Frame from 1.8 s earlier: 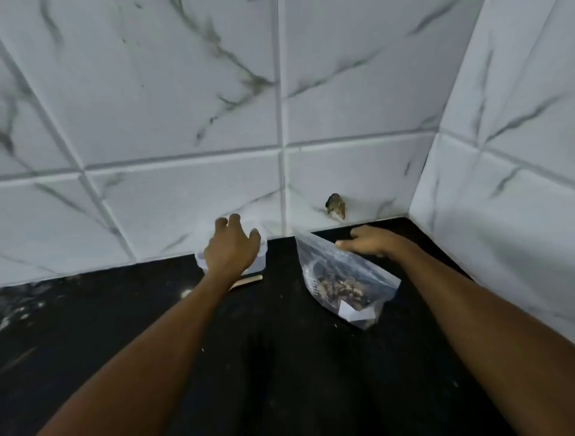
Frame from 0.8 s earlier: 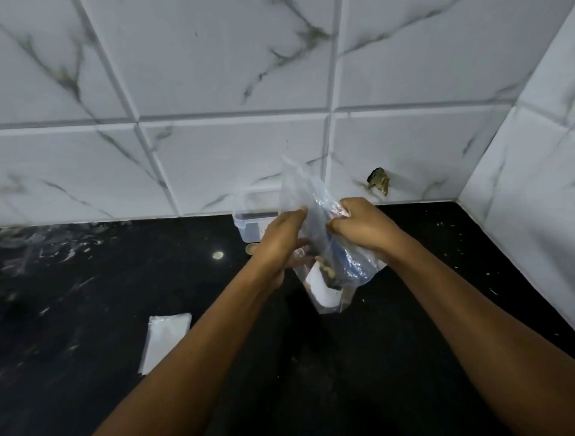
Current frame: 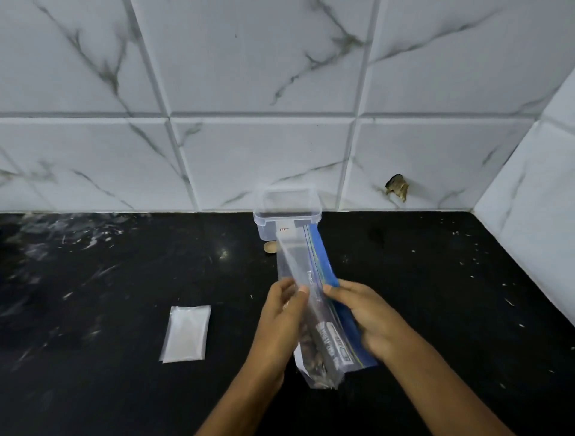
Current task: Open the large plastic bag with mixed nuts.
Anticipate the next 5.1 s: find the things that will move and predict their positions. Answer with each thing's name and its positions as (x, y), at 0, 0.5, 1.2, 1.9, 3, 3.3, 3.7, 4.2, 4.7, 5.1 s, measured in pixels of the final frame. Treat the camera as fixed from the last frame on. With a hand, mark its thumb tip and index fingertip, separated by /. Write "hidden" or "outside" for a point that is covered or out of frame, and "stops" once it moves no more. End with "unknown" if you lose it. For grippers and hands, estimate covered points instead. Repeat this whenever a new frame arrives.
large blue-zip plastic bag of mixed nuts: (319, 315) (318, 323) (308, 308) (317, 324) (339, 317) (334, 317) (321, 306) (324, 311) (328, 308) (320, 328)
left hand: (303, 285)/(302, 275) (302, 252)/(306, 255) (263, 270)/(282, 273) (288, 273)/(279, 239) (302, 248)/(274, 258) (296, 299)/(297, 316) (275, 271)/(286, 269) (302, 255)/(284, 268) (259, 276)/(274, 281) (280, 272)/(284, 284)
right hand: (321, 287)/(310, 288) (302, 279)/(306, 287) (356, 268)/(351, 268) (338, 277)/(331, 283) (351, 255)/(354, 273) (352, 262)/(341, 272) (363, 271)/(354, 270) (347, 254)/(354, 271) (354, 251)/(348, 275) (359, 295)/(355, 297)

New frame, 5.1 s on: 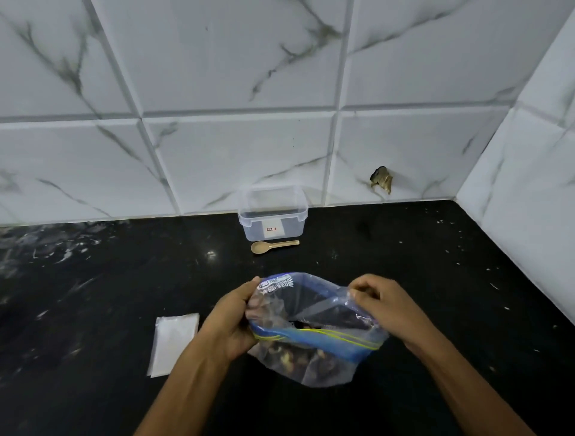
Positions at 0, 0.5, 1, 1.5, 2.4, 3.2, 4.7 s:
large blue-zip plastic bag of mixed nuts: (313, 330) (324, 336) (311, 329) (314, 349) (303, 311) (304, 321) (315, 349)
left hand: (268, 275)/(273, 287) (296, 304)/(257, 302) (253, 279)/(275, 287) (279, 289)/(278, 306) (255, 306)/(261, 299) (262, 294)/(267, 307) (272, 329)/(277, 325)
right hand: (350, 292)/(346, 294) (328, 266)/(323, 278) (342, 267)/(332, 275) (328, 296)/(324, 298) (347, 304)/(340, 295) (343, 297)/(331, 299) (349, 309)/(337, 321)

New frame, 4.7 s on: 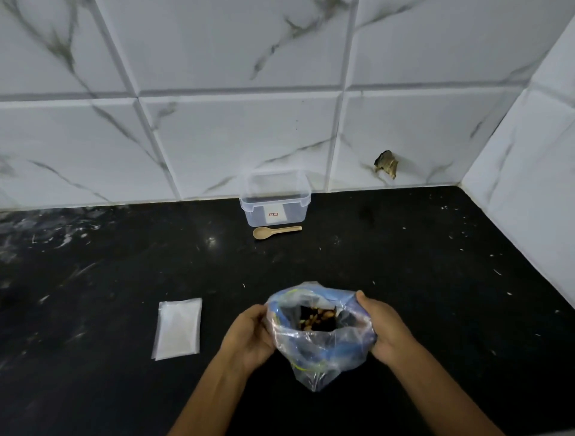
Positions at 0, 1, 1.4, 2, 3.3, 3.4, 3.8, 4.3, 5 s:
large blue-zip plastic bag of mixed nuts: (319, 333) (316, 329) (319, 310) (318, 321) (317, 324) (316, 320) (315, 315) (313, 310) (317, 308)
left hand: (276, 313)/(281, 309) (295, 309)/(269, 313) (260, 296)/(273, 295) (297, 297)/(299, 285) (283, 309)/(265, 299) (276, 317)/(270, 299) (283, 302)/(251, 291) (276, 305)/(258, 283) (280, 303)/(266, 288)
right hand: (353, 294)/(341, 305) (345, 286)/(333, 300) (361, 275)/(348, 284) (313, 303)/(314, 280) (340, 300)/(343, 299) (351, 290)/(351, 296) (338, 302)/(350, 286) (344, 279)/(349, 290) (348, 290)/(354, 301)

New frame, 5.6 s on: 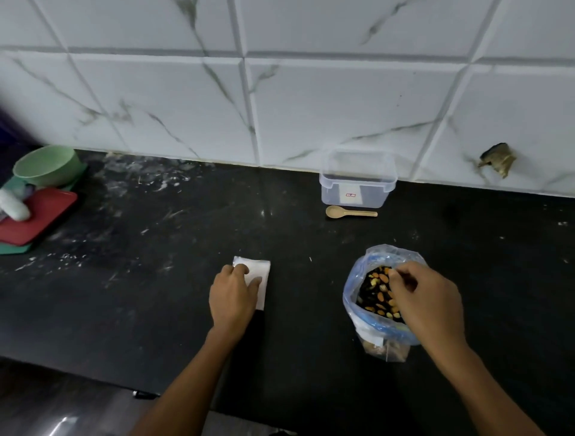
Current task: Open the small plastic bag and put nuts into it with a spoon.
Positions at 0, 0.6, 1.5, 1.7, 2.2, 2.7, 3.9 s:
large blue-zip plastic bag of mixed nuts: (381, 301) (388, 300) (389, 302) (397, 302) stops
small clear plastic bag: hidden (252, 270) (256, 260) (278, 255) (311, 271) (338, 276) (341, 280)
left hand: (257, 275)/(245, 271) (261, 282)/(254, 286) (256, 278)/(254, 284) (271, 274)/(269, 282) (323, 294)/(324, 290) (337, 264)/(342, 273) (365, 306)/(350, 249)
right hand: (392, 272)/(390, 275) (370, 275)/(366, 284) (361, 279)/(360, 290) (328, 259)/(324, 271) (328, 269)/(324, 278) (335, 275)/(341, 287) (356, 273)/(353, 275)

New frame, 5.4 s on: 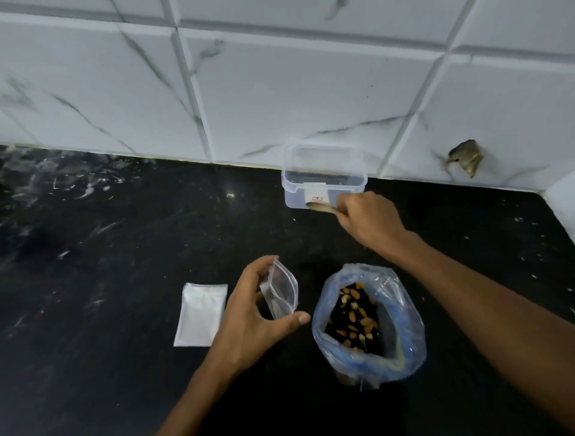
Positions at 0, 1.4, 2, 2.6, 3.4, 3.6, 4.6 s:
small clear plastic bag: (279, 290) (336, 354) (337, 349) (333, 350) (353, 305) (348, 299) (339, 330)
small wooden spoon: (329, 209) (385, 328) (375, 324) (366, 327) (390, 311) (373, 312) (371, 313)
left hand: (311, 321)/(280, 257) (364, 392)/(349, 317) (365, 384)/(351, 315) (359, 382)/(348, 320) (384, 336)/(355, 269) (382, 333)/(349, 272) (365, 353)/(343, 304)
right hand: (338, 210)/(343, 213) (392, 327)/(385, 324) (386, 320)/(379, 321) (375, 319)/(368, 319) (400, 298)/(388, 300) (381, 343)/(377, 337) (372, 327)/(367, 310)

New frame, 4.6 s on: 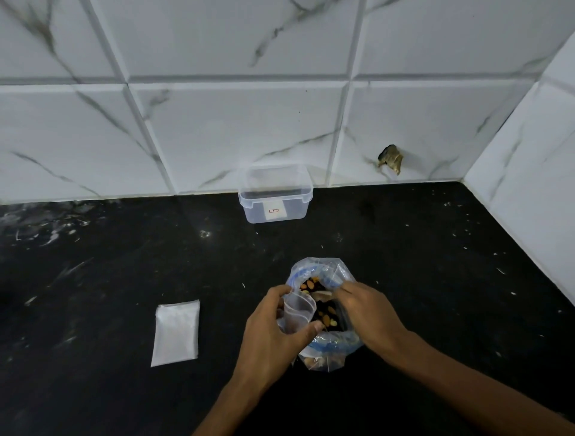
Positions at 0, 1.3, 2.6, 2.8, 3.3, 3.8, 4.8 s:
small clear plastic bag: (296, 312) (293, 316) (278, 289) (283, 308) (295, 319) (301, 321) (289, 294)
small wooden spoon: (326, 296) (332, 311) (347, 259) (346, 305) (324, 319) (325, 305) (329, 269)
left hand: (320, 327)/(298, 289) (316, 327)/(296, 293) (308, 299)/(278, 267) (308, 326)/(289, 288) (318, 334)/(303, 297) (324, 337)/(306, 301) (315, 308)/(291, 273)
right hand: (330, 309)/(325, 295) (342, 303)/(335, 308) (365, 256)/(355, 251) (351, 302)/(346, 300) (332, 313)/(326, 320) (321, 313)/(316, 319) (353, 262)/(343, 269)

